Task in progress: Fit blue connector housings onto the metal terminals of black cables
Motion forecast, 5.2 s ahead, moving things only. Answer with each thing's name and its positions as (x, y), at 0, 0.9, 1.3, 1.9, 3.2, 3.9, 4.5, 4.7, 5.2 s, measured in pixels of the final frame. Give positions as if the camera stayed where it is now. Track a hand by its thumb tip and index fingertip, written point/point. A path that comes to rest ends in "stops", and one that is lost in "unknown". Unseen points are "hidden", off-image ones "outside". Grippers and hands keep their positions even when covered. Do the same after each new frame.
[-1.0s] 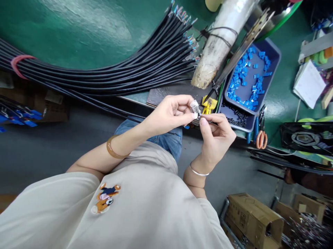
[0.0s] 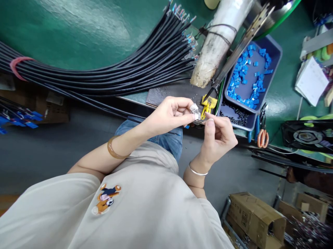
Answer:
black cable: (101, 106) (102, 106) (103, 107) (102, 107) (104, 109) (98, 102) (88, 101) (98, 103) (98, 105)
blue connector housing: hidden hidden hidden hidden hidden hidden (259, 91) (231, 133) (213, 111)
thin silver solder wire: hidden hidden hidden hidden hidden (257, 77) (252, 79) (239, 112) hidden
left hand: (200, 119)/(194, 120) (196, 123)/(194, 121) (195, 123)/(193, 123) (196, 122)/(194, 122) (198, 120)/(191, 119) (200, 117)/(191, 117) (202, 113)/(193, 113) (205, 115)/(197, 114) (205, 116)/(195, 116)
right hand: (209, 119)/(205, 114) (199, 119)/(201, 121) (200, 121)/(201, 123) (200, 121)/(200, 125) (204, 126)/(203, 118) (254, 82)/(256, 87) (255, 94)/(260, 98) (230, 130)/(238, 138) (212, 118)/(210, 118)

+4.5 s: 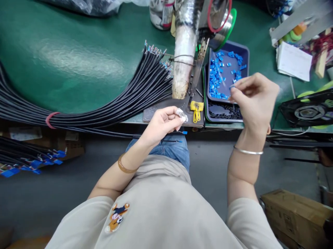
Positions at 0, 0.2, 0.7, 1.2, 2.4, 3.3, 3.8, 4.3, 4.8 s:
black cable: (99, 132) (106, 132) (106, 133) (106, 132) (112, 131) (113, 130) (112, 129) stops
blue connector housing: (232, 88) (216, 129) (199, 115) (193, 117) (190, 115) (189, 109) (188, 109) (187, 110) (187, 113)
thin silver solder wire: (223, 80) (216, 111) hidden hidden (194, 118) (191, 113) (191, 113) (190, 114) (190, 115)
left hand: (188, 119)/(182, 121) (191, 120)/(184, 120) (191, 120)/(183, 122) (189, 118)/(182, 119) (188, 118)/(183, 122) (187, 111)/(184, 113) (186, 112)/(184, 114) (186, 114)/(183, 116) (186, 115)/(183, 118)
right hand: (231, 91)/(234, 93) (214, 127)/(222, 132) (199, 120)/(197, 120) (195, 126)/(192, 125) (195, 121)/(195, 123) (193, 117)/(194, 119) (192, 117)/(193, 120) (191, 118)/(192, 121) (192, 120)/(191, 121)

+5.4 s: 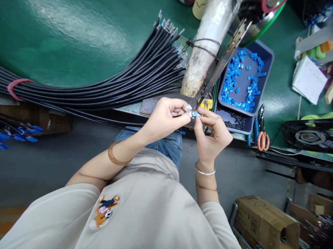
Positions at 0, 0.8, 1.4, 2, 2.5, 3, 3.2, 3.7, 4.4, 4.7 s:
black cable: (96, 116) (99, 116) (97, 117) (100, 115) (97, 117) (95, 118) (94, 120) (82, 119) (91, 119) (92, 119)
blue connector housing: (195, 113) (197, 112) (198, 113) (197, 112) (199, 112) (198, 127) (204, 137) (194, 130) (195, 125) (196, 122)
thin silver solder wire: (196, 117) (197, 116) hidden hidden hidden (210, 126) (223, 127) hidden hidden hidden
left hand: (189, 118)/(188, 121) (189, 116)/(191, 117) (190, 115)/(189, 118) (189, 114)/(189, 117) (191, 115)/(190, 117) (187, 127)/(188, 126) (190, 134)/(194, 134) (187, 134)/(184, 136) (187, 127)/(184, 131) (188, 126)/(183, 131)
right hand: (197, 120)/(197, 120) (197, 121)/(196, 122) (197, 122)/(197, 121) (197, 120)/(197, 120) (196, 119)/(196, 120) (228, 125)/(230, 127) (246, 135)/(245, 138) (195, 125)/(199, 128) (193, 123)/(192, 125) (200, 124)/(198, 118)

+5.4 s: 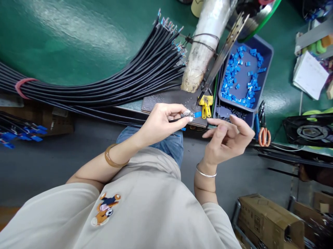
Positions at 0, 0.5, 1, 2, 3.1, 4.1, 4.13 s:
blue connector housing: (198, 114) (196, 109) (201, 103) (195, 117) (198, 108) (199, 109) (200, 110)
left hand: (191, 121)/(188, 122) (191, 113)/(187, 117) (192, 108)/(189, 112) (192, 121)/(185, 125) (191, 112)/(188, 117) (191, 115)/(187, 116) (191, 115)/(187, 117)
right hand: (219, 126)/(227, 118) (198, 120)/(197, 121) (200, 114)/(200, 117) (197, 121)/(194, 117) (198, 119)/(199, 119) (209, 116)/(211, 115) (212, 117)/(215, 114)

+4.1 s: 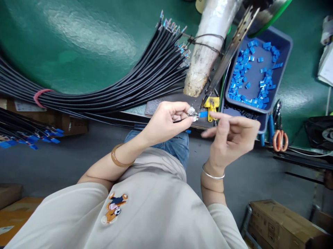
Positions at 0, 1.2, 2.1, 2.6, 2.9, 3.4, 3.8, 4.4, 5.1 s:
thin silver solder wire: hidden hidden hidden hidden hidden (213, 110) (212, 118) (203, 116) (202, 117)
left hand: (195, 120)/(190, 122) (199, 116)/(192, 119) (197, 116)/(192, 119) (197, 115)/(192, 119) (197, 115)/(192, 120) (196, 125)/(189, 127) (196, 120)/(191, 125) (197, 114)/(192, 118) (198, 114)/(193, 119)
right hand: (218, 122)/(221, 119) (203, 121)/(202, 120) (200, 121)/(200, 124) (202, 120)/(201, 120) (199, 121)/(200, 124) (209, 122)/(207, 118) (216, 128)/(219, 120) (202, 122)/(202, 121) (202, 121)/(203, 123)

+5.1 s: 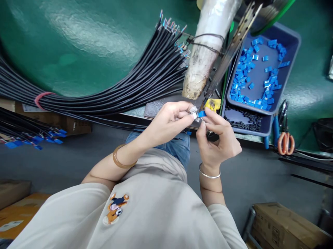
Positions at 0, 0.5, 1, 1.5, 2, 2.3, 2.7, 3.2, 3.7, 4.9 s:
blue connector housing: (202, 113) (203, 114) (197, 148) (188, 136) hidden hidden hidden hidden hidden hidden
black cable: hidden hidden hidden (100, 118) (83, 126) (91, 124) (97, 124) (99, 124) (97, 125) (92, 124)
thin silver solder wire: (202, 120) (210, 126) (220, 134) (219, 125) (218, 115) (222, 97) (226, 91) (225, 96) (223, 95) (215, 109)
left hand: (197, 116)/(192, 122) (198, 117)/(192, 123) (187, 147)/(195, 147) (183, 100)/(183, 99) (186, 134)/(184, 136) (191, 132)/(188, 131) (192, 129)/(193, 131) (190, 130)/(193, 132) (186, 131)/(184, 131) (189, 137)/(183, 135)
right hand: (202, 124)/(202, 127) (203, 125)/(205, 127) (232, 129)/(239, 131) unknown

